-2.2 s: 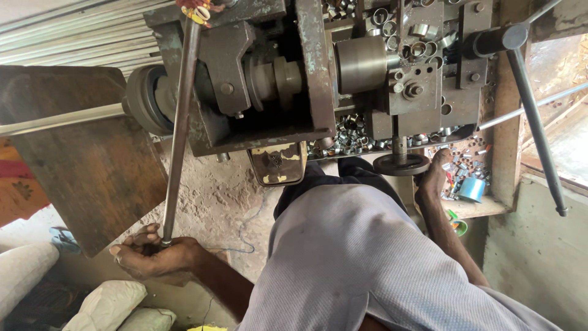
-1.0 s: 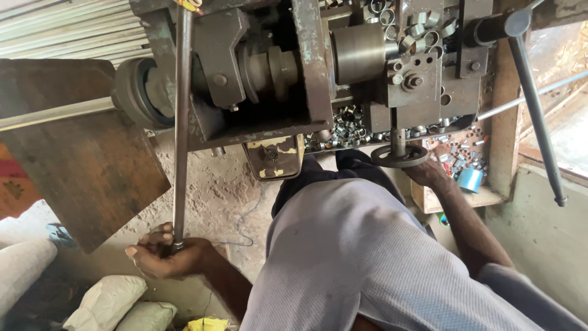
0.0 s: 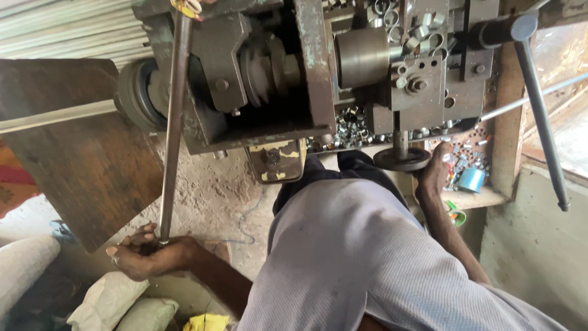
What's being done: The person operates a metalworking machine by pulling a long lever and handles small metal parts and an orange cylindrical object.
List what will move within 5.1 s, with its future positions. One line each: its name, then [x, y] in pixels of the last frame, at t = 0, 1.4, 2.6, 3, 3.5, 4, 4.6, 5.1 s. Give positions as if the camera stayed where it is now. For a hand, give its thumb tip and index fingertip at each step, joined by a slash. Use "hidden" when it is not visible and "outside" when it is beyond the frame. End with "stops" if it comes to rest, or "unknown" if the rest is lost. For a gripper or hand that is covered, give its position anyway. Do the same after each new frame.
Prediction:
left hand: [111, 252]/[131, 242] [131, 258]/[123, 243] [114, 257]/[124, 237] [136, 243]/[115, 247] [122, 251]/[128, 233] [112, 256]/[132, 238] [111, 252]/[131, 237] [112, 254]/[134, 242]
right hand: [449, 144]/[418, 150] [395, 161]/[385, 155] [448, 146]/[414, 151] [442, 150]/[413, 155] [417, 174]/[406, 175] [372, 165]/[375, 166] [424, 158]/[405, 168] [450, 144]/[413, 149]

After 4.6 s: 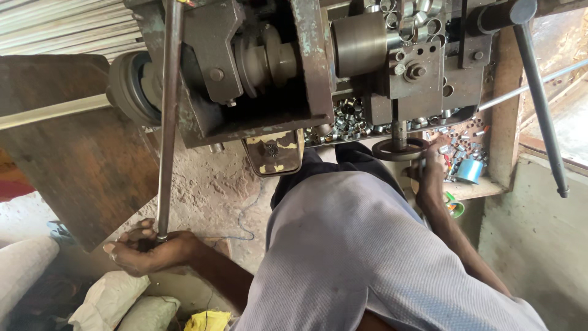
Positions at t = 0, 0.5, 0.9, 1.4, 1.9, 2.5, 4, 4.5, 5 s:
left hand: [108, 249]/[128, 234] [109, 251]/[132, 239] [113, 254]/[135, 237] [126, 254]/[116, 237] [106, 247]/[129, 235] [106, 249]/[126, 237] [141, 248]/[124, 240] [103, 253]/[133, 239] [106, 254]/[128, 241]
right hand: [422, 152]/[404, 162] [449, 137]/[412, 143] [380, 157]/[378, 159] [366, 160]/[366, 166] [397, 173]/[388, 180] [442, 140]/[413, 143] [390, 155]/[380, 151] [377, 163]/[378, 152] [448, 140]/[414, 145]

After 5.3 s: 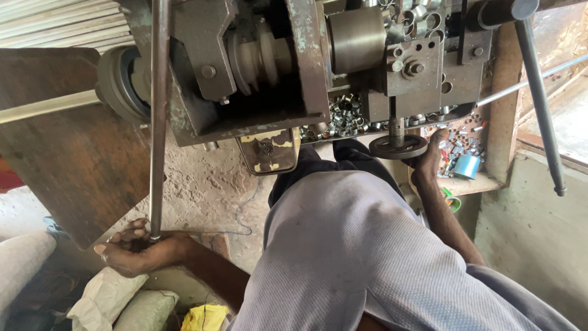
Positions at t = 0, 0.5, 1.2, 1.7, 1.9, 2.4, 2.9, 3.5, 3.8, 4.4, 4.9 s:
left hand: [101, 252]/[124, 238] [104, 246]/[127, 232] [123, 237]/[99, 243] [133, 233]/[109, 246] [133, 238]/[111, 244] [135, 232]/[112, 244] [111, 246]/[116, 232] [134, 233]/[105, 245] [124, 238]/[101, 239] [130, 229]/[104, 244] [131, 225]/[106, 246]
right hand: [446, 133]/[408, 136] [387, 144]/[386, 149] [367, 159]/[372, 167] [402, 154]/[392, 158] [444, 135]/[413, 139] [449, 133]/[411, 137] [398, 150]/[390, 152] [375, 159]/[369, 158] [409, 156]/[402, 153] [447, 136]/[414, 141] [413, 150]/[401, 167]

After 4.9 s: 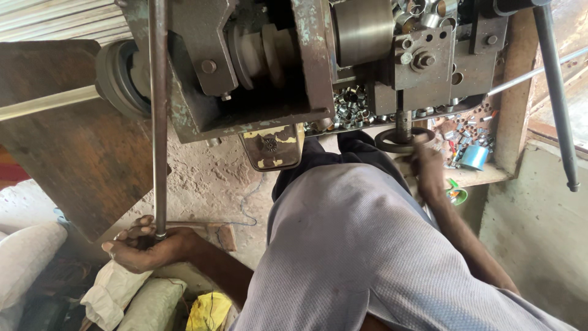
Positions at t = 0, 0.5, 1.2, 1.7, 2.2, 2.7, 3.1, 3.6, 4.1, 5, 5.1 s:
left hand: [134, 224]/[109, 246] [118, 251]/[109, 233] [129, 233]/[107, 239] [129, 230]/[105, 247] [131, 240]/[111, 242] [135, 235]/[111, 245] [147, 231]/[124, 245] [136, 238]/[118, 241] [111, 248]/[128, 236] [131, 233]/[108, 241] [135, 231]/[110, 241]
right hand: [419, 140]/[406, 158] [401, 157]/[395, 164] [421, 150]/[411, 144] [455, 127]/[421, 134] [455, 128]/[418, 132] [412, 143]/[405, 146] [395, 139]/[382, 137] [417, 138]/[414, 130] [452, 128]/[419, 133] [404, 140]/[399, 141] [421, 153]/[412, 152]

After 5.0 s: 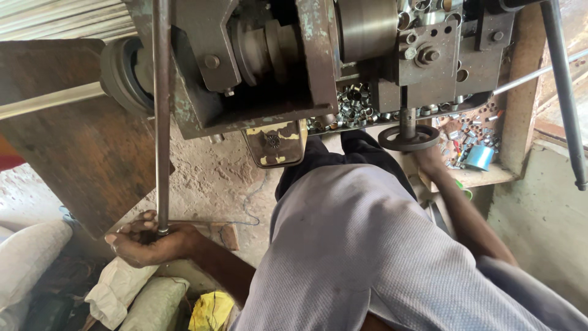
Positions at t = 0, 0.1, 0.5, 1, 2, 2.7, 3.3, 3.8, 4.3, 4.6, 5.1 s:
left hand: [136, 228]/[113, 235] [140, 226]/[116, 235] [149, 223]/[126, 238] [132, 228]/[111, 234] [107, 242]/[136, 232] [147, 230]/[125, 240] [108, 244]/[129, 232] [137, 228]/[115, 240] [135, 236]/[116, 236] [142, 225]/[122, 238] [121, 247]/[135, 231]
right hand: [410, 139]/[405, 140] [427, 152]/[418, 151] [399, 140]/[394, 136] [397, 143]/[398, 138] [462, 130]/[424, 136] [379, 149]/[382, 155] [420, 144]/[416, 138] [462, 127]/[427, 130] [462, 128]/[423, 137] [386, 141]/[385, 139] [405, 142]/[392, 140]

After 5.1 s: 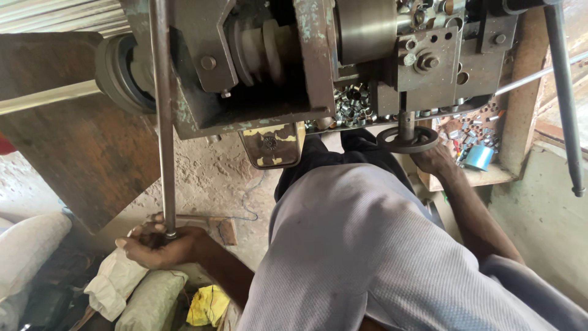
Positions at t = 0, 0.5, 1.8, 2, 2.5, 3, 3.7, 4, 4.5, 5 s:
left hand: [120, 246]/[134, 229] [130, 232]/[107, 239] [133, 225]/[109, 234] [129, 229]/[105, 232] [143, 226]/[118, 237] [138, 226]/[115, 231] [127, 239]/[109, 229] [137, 220]/[115, 236] [116, 246]/[117, 227] [123, 242]/[112, 229]
right hand: [406, 141]/[392, 139] [417, 146]/[412, 133] [379, 146]/[381, 139] [426, 150]/[417, 151] [387, 145]/[384, 141] [386, 160]/[389, 152] [460, 123]/[422, 131] [403, 141]/[400, 145] [383, 157]/[385, 148] [396, 158]/[394, 155]

